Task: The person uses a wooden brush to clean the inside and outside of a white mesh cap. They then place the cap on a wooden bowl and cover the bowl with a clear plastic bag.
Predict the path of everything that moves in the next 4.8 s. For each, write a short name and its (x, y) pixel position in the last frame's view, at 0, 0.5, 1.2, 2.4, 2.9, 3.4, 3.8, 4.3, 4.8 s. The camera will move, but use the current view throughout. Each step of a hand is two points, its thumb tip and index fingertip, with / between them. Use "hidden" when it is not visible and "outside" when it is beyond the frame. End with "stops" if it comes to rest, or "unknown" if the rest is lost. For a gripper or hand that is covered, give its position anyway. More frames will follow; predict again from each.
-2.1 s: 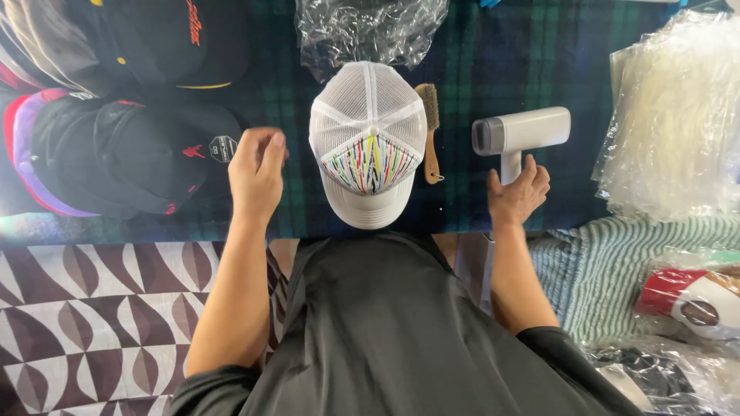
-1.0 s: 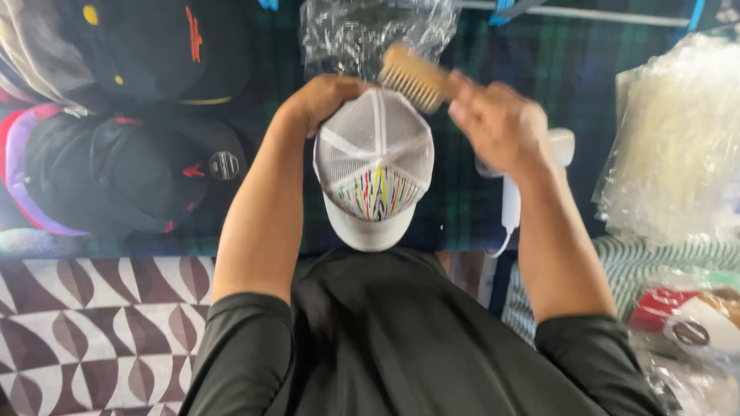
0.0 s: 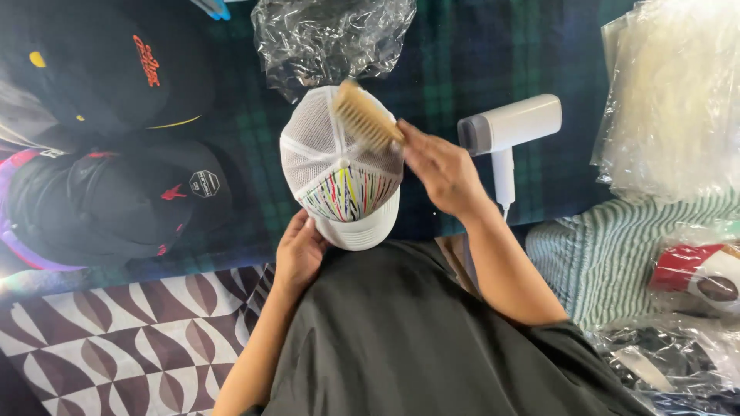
white mesh cap with colorful stripes: (342, 165) (341, 164) (348, 166) (340, 181) (337, 174) (344, 175) (342, 173) (338, 182) (352, 154)
wooden brush: (372, 120) (419, 154) (406, 104) (325, 119) (277, 103) (308, 165) (291, 188) (306, 216) (331, 247)
left hand: (311, 221)/(316, 205) (315, 216)/(313, 202) (316, 218)/(313, 205) (308, 164)/(285, 112) (255, 112)/(256, 104) (291, 199)/(274, 164) (284, 211)/(277, 194) (318, 256)/(292, 233) (322, 223)/(320, 211)
right hand: (407, 150)/(401, 126) (429, 188)/(433, 169) (432, 125)/(427, 107) (367, 178)/(368, 164) (377, 174)/(379, 157) (380, 175)/(382, 156) (382, 172)/(383, 154) (335, 270)/(330, 240) (358, 269)/(356, 247)

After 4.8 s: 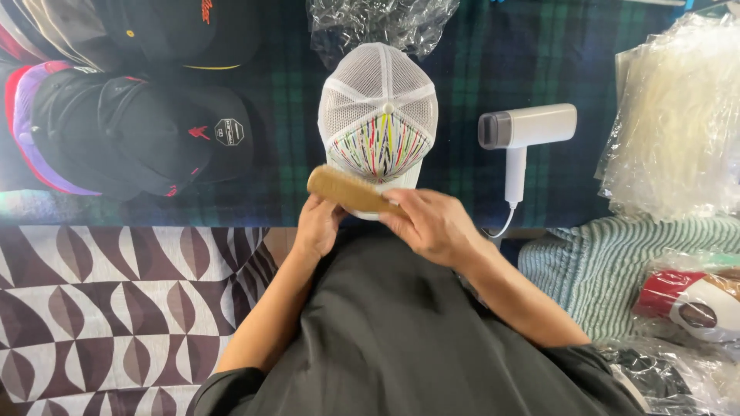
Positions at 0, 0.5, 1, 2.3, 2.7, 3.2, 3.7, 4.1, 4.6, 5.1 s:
white mesh cap with colorful stripes: (377, 125) (374, 130) (372, 130) (378, 123) (377, 125) (374, 128) (376, 128) (378, 127) (517, 91) (399, 82)
wooden brush: (356, 194) (453, 125) (446, 146) (462, 186) (447, 177) (490, 121) (463, 160) stops
left hand: (337, 189)/(337, 178) (336, 188)/(339, 180) (334, 189)/(338, 182) (330, 184)/(338, 184) (331, 184)/(337, 183) (330, 184)/(336, 185) (327, 185)/(329, 173) (334, 184)/(335, 169) (367, 217)/(336, 158) (341, 175)/(342, 159)
right hand: (383, 214)/(384, 192) (462, 160)/(460, 148) (447, 169)/(439, 173) (465, 208)/(473, 203) (456, 191)/(464, 183) (495, 145)/(495, 151) (457, 187)/(474, 173) (419, 177)/(421, 157) (532, 200)/(569, 162) (415, 213)/(409, 208)

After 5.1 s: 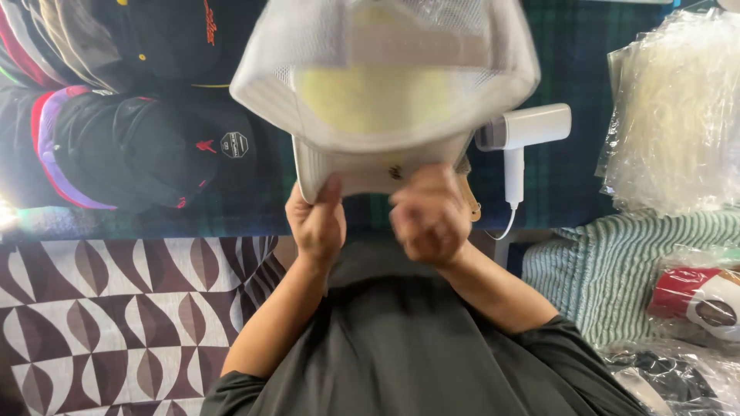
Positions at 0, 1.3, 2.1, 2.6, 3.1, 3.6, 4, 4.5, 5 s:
white mesh cap with colorful stripes: (384, 87) (368, 56) (396, 116) (390, 111) (402, 117) (411, 116) (380, 107) (348, 99) (369, 95)
wooden brush: (468, 194) hidden (479, 201) (377, 161) (447, 159) (433, 160) (433, 159) (474, 140) (408, 175)
left hand: (334, 177)/(334, 161) (322, 117)/(323, 104) (342, 190)/(345, 178) (345, 194)/(339, 173) (347, 198)/(341, 179) (350, 197)/(345, 178) (352, 183)/(332, 152) (345, 182)/(309, 152) (350, 186)/(318, 153)
right hand: (404, 209)/(398, 204) (448, 124)/(463, 113) (479, 235)/(488, 198) (395, 217)/(397, 187) (456, 191)/(460, 165) (443, 197)/(443, 175) (449, 213)/(456, 182) (473, 194)/(482, 168) (480, 191)/(491, 167)

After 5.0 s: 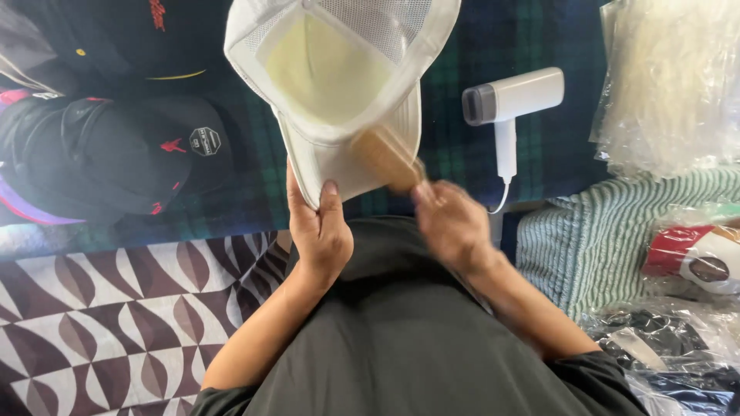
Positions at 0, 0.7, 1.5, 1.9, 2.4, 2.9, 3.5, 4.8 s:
white mesh cap with colorful stripes: (341, 81) (391, 126) (369, 205) (373, 203) (382, 216) (364, 193) (350, 107) (413, 120)
wooden brush: (393, 163) (495, 148) (366, 175) (369, 141) (367, 165) (461, 115) (420, 204) (412, 195)
left hand: (331, 184)/(291, 152) (299, 184)/(271, 156) (310, 116)/(327, 125) (324, 117)/(342, 137) (336, 152)/(350, 161) (289, 173)/(292, 161) (276, 201)/(268, 181) (349, 208)/(367, 196)
right hand: (472, 175)/(481, 149) (500, 209)/(514, 196) (407, 196)/(397, 182) (406, 175)/(398, 156) (400, 200)/(397, 174) (471, 164)/(482, 146) (459, 249)/(451, 216) (418, 205)/(414, 185)

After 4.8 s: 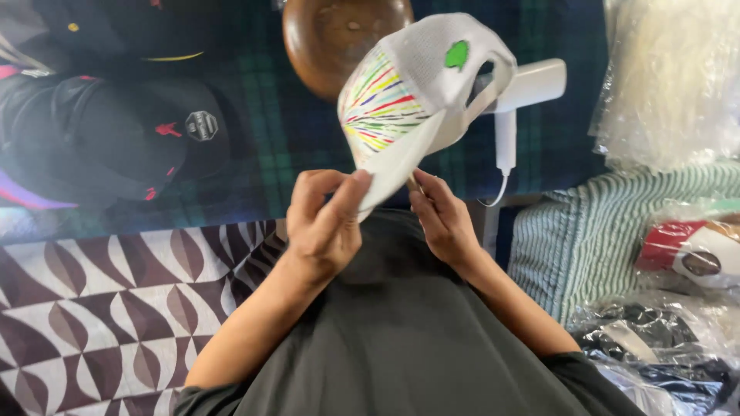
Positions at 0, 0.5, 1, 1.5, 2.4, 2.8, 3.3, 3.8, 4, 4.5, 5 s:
white mesh cap with colorful stripes: (419, 98) (384, 120) (372, 120) (382, 124) (375, 124) (341, 113) (339, 109) (338, 111) (340, 118) (345, 106) (346, 88)
wooden brush: (413, 183) (452, 158) (391, 213) (376, 271) (395, 153) (398, 146) (341, 178) (374, 138) (365, 154) (397, 132) (377, 182)
left hand: (351, 188)/(371, 176) (322, 74)/(317, 47) (288, 47)/(282, 26) (346, 150)/(309, 110) (327, 164)/(324, 162) (308, 166)/(300, 161) (312, 178)/(293, 160) (294, 163)/(258, 133) (281, 110)/(250, 51) (322, 81)/(339, 50) (315, 102)/(324, 17)
right hand: (418, 192)/(414, 173) (449, 201)/(476, 185) (431, 215)/(427, 205) (403, 232)/(413, 235) (412, 190)/(416, 174) (420, 187)/(421, 164) (381, 211)/(370, 193) (403, 175)/(396, 157) (414, 185)/(407, 167) (440, 162)/(432, 147) (414, 196)/(402, 181)

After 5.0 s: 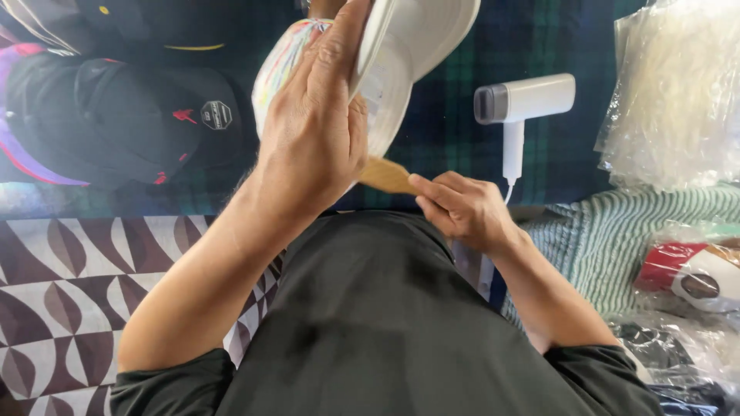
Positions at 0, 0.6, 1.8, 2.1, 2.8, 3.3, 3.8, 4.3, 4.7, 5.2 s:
white mesh cap with colorful stripes: (370, 75) (366, 62) (375, 96) (372, 91) (340, 106) (398, 101) (367, 126) (402, 159) (411, 149) (415, 148)
wooden brush: (387, 177) (421, 130) (383, 174) (391, 158) (412, 130) (451, 125) (470, 129) (471, 104) (432, 187) (425, 142)
left hand: (338, 89)/(357, 3) (327, 106)/(316, 43) (310, 109)/(284, 58) (309, 118)/(283, 69) (314, 143)/(266, 123) (338, 130)/(306, 84) (308, 147)/(262, 121) (348, 182)/(337, 140) (346, 182)/(348, 181) (359, 176)/(359, 167)
right hand: (423, 194)/(413, 177) (442, 175)/(445, 149) (428, 192)/(414, 175) (431, 191)/(423, 167) (432, 172)/(430, 156) (474, 175)/(474, 150) (455, 189)/(496, 153) (492, 148)/(510, 129) (471, 217)/(458, 203) (442, 185)/(443, 168)

